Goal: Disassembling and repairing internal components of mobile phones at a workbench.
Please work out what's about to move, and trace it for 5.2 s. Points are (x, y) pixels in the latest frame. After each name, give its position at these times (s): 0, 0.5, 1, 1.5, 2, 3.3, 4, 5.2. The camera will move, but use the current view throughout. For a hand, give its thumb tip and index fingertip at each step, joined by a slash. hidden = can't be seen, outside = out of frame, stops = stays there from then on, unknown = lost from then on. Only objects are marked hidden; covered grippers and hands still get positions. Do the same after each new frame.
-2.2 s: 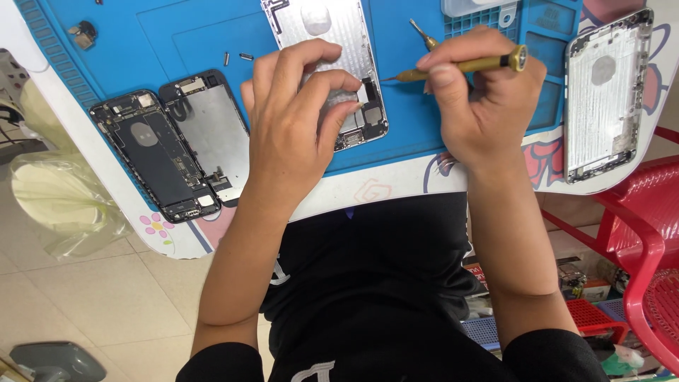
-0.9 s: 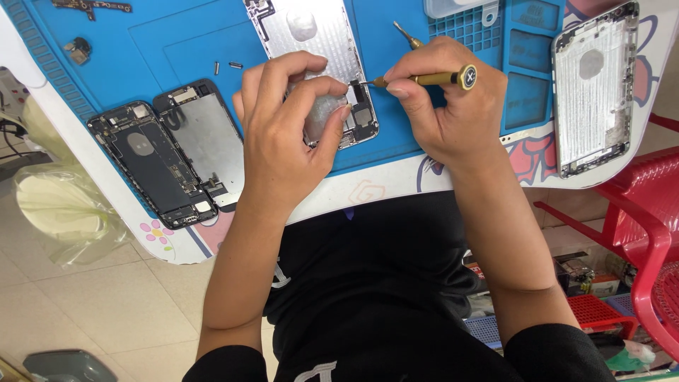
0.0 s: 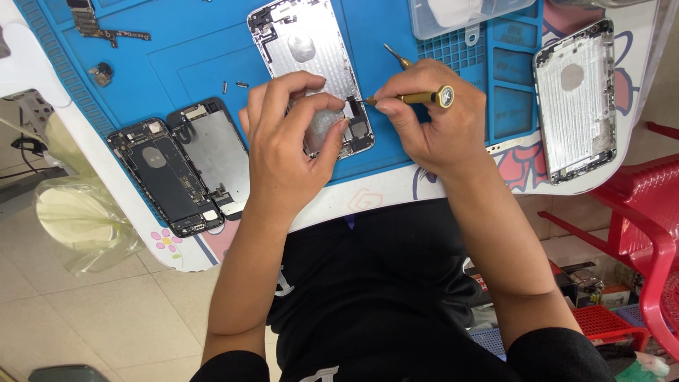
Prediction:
gold screwdriver with black cross-marked cap: (410, 99) (403, 98) (398, 88) (392, 78) (386, 67) (399, 67) (398, 66) (379, 126)
right hand: (374, 103)/(387, 94) (371, 105)/(385, 95) (356, 107)/(385, 94) (364, 106)/(367, 92) (382, 92)/(375, 69) (375, 71)/(384, 79) (371, 76)/(384, 80) (370, 135)/(367, 99)

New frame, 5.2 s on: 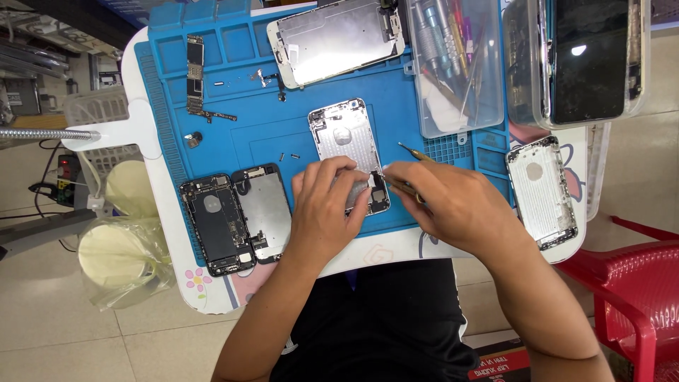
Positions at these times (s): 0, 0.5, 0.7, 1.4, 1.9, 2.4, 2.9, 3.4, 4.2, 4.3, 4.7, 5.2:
gold screwdriver with black cross-marked cap: (403, 188) hidden hidden hidden hidden hidden hidden hidden (457, 163) (460, 162) (442, 164) (437, 162)
gold screwdriver with blue collar: (426, 159) (426, 159) (426, 159) (426, 159) (426, 159) (426, 159) (426, 159) (426, 159) (426, 159) (426, 159) (450, 155) (470, 144)
left hand: (367, 194)/(364, 178) (367, 192)/(364, 177) (367, 192)/(363, 176) (372, 193)/(366, 174) (364, 187)/(369, 180) (379, 194)/(372, 184) (377, 207)/(369, 196) (376, 208)/(367, 199) (384, 206)/(382, 179) stops
right hand: (396, 194)/(397, 169) (381, 176)/(402, 166) (393, 172)/(390, 157) (405, 180)/(390, 153) (432, 194)/(402, 157) (441, 197)/(417, 183) (435, 191)/(421, 174) (436, 187)/(412, 150) (431, 177)/(440, 167) (441, 163)/(443, 161) (419, 163)/(428, 161) (422, 161)/(426, 160)

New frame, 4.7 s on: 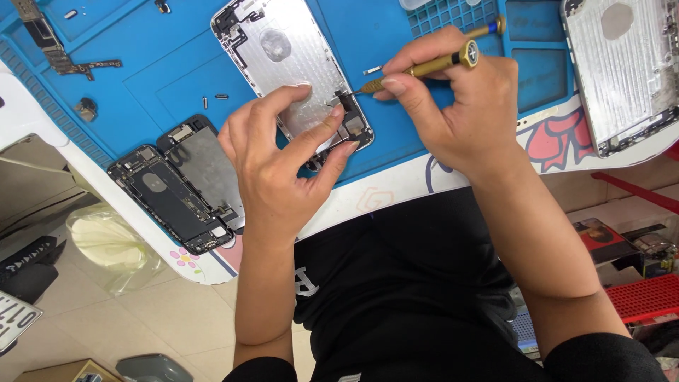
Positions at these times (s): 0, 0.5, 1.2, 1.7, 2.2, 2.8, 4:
gold screwdriver with black cross-marked cap: (421, 70) (416, 68) (419, 70) (415, 72) (415, 77) (420, 76) (405, 102)
gold screwdriver with blue collar: (446, 45) (422, 61) stops
left hand: (357, 148)/(340, 115) (356, 151)/(339, 118) (353, 145)/(328, 105) (353, 146)/(327, 107) (352, 146)/(328, 107) (353, 145)/(326, 104) (334, 120)/(319, 104)
right hand: (384, 78)/(399, 70) (390, 73)/(399, 67) (391, 74)/(403, 66) (393, 74)/(401, 65) (387, 82)/(400, 75) (387, 79)/(401, 76) (384, 103)/(391, 101)

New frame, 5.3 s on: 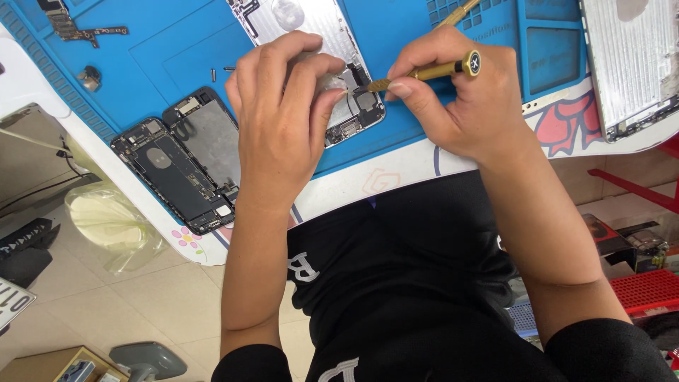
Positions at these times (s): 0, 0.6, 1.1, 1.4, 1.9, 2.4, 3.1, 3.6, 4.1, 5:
gold screwdriver with black cross-marked cap: (423, 74) (431, 69) (419, 91) (427, 84) (429, 74) (429, 76) (439, 63) (435, 62) (394, 42) (418, 17)
left hand: (339, 94)/(332, 74) (331, 88)/(335, 76) (330, 86)/(335, 75) (328, 86)/(335, 77) (328, 90)/(334, 81) (327, 89)/(334, 81) (339, 94)/(338, 83) (340, 93)/(338, 85) (351, 101)/(336, 89) (349, 104)/(331, 88)
right hand: (395, 76)/(406, 74) (409, 71)/(416, 69) (385, 100)/(399, 96) (401, 87)/(408, 86) (409, 73)/(417, 75) (405, 72)/(417, 77) (410, 65)/(425, 59) (406, 66)/(420, 59) (366, 62)/(391, 50) (397, 28)/(404, 34)

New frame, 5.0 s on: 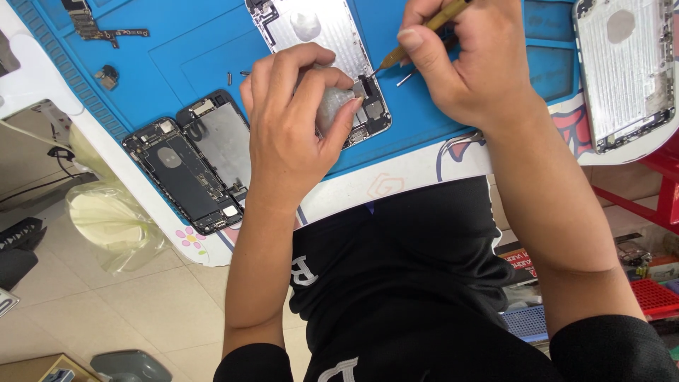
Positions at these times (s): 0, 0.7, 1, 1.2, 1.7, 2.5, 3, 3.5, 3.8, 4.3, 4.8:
gold screwdriver with black cross-marked cap: (430, 25) (429, 37) (424, 40) (429, 39) (442, 36) (473, 91) (469, 93) (493, 87) (492, 86) (490, 89) (449, 108)
left hand: (360, 105)/(344, 88) (346, 108)/(329, 99) (345, 105)/(327, 102) (342, 108)/(325, 104) (341, 111)/(325, 104) (379, 135)/(358, 108) (374, 124)/(360, 123) (373, 111)/(370, 105) (374, 114)/(372, 107) (345, 122)/(363, 104) (380, 175)/(384, 160)
right hand: (410, 35)/(416, 40) (398, 49)/(410, 46) (392, 56)/(406, 49) (393, 52)/(408, 44) (411, 37)/(422, 45) (454, 84)/(467, 82) (440, 90)/(455, 89) (481, 80)/(485, 81) (480, 78)/(486, 81) (476, 79)/(482, 81) (414, 104)/(428, 109)

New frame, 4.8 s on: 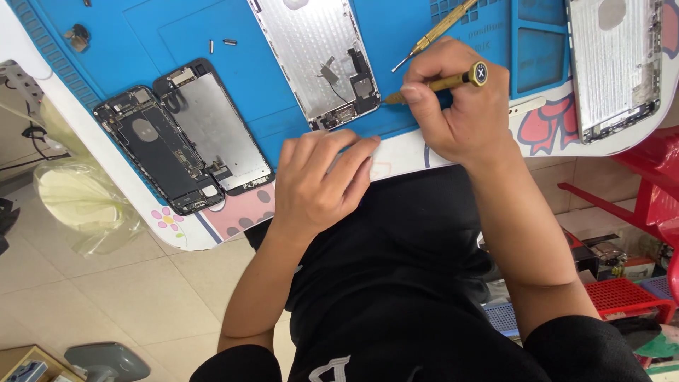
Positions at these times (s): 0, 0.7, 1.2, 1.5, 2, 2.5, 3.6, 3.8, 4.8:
gold screwdriver with black cross-marked cap: (438, 85) (442, 78) (397, 115) hidden hidden hidden hidden hidden (440, 72)
left hand: (368, 154)/(373, 137) (369, 153)/(372, 142) (366, 155)/(371, 142) (364, 158)/(368, 141) (364, 158)/(368, 143) (369, 160)/(374, 149) (367, 163)/(373, 152) (366, 161)/(372, 151) (362, 149)/(363, 139)
right hand: (404, 80)/(418, 87) (408, 69)/(421, 80) (363, 129)/(381, 111) (373, 129)/(387, 107) (378, 124)/(389, 102) (377, 128)/(377, 101) (390, 117)/(406, 100) (388, 108)/(383, 97) (429, 44)/(450, 40)

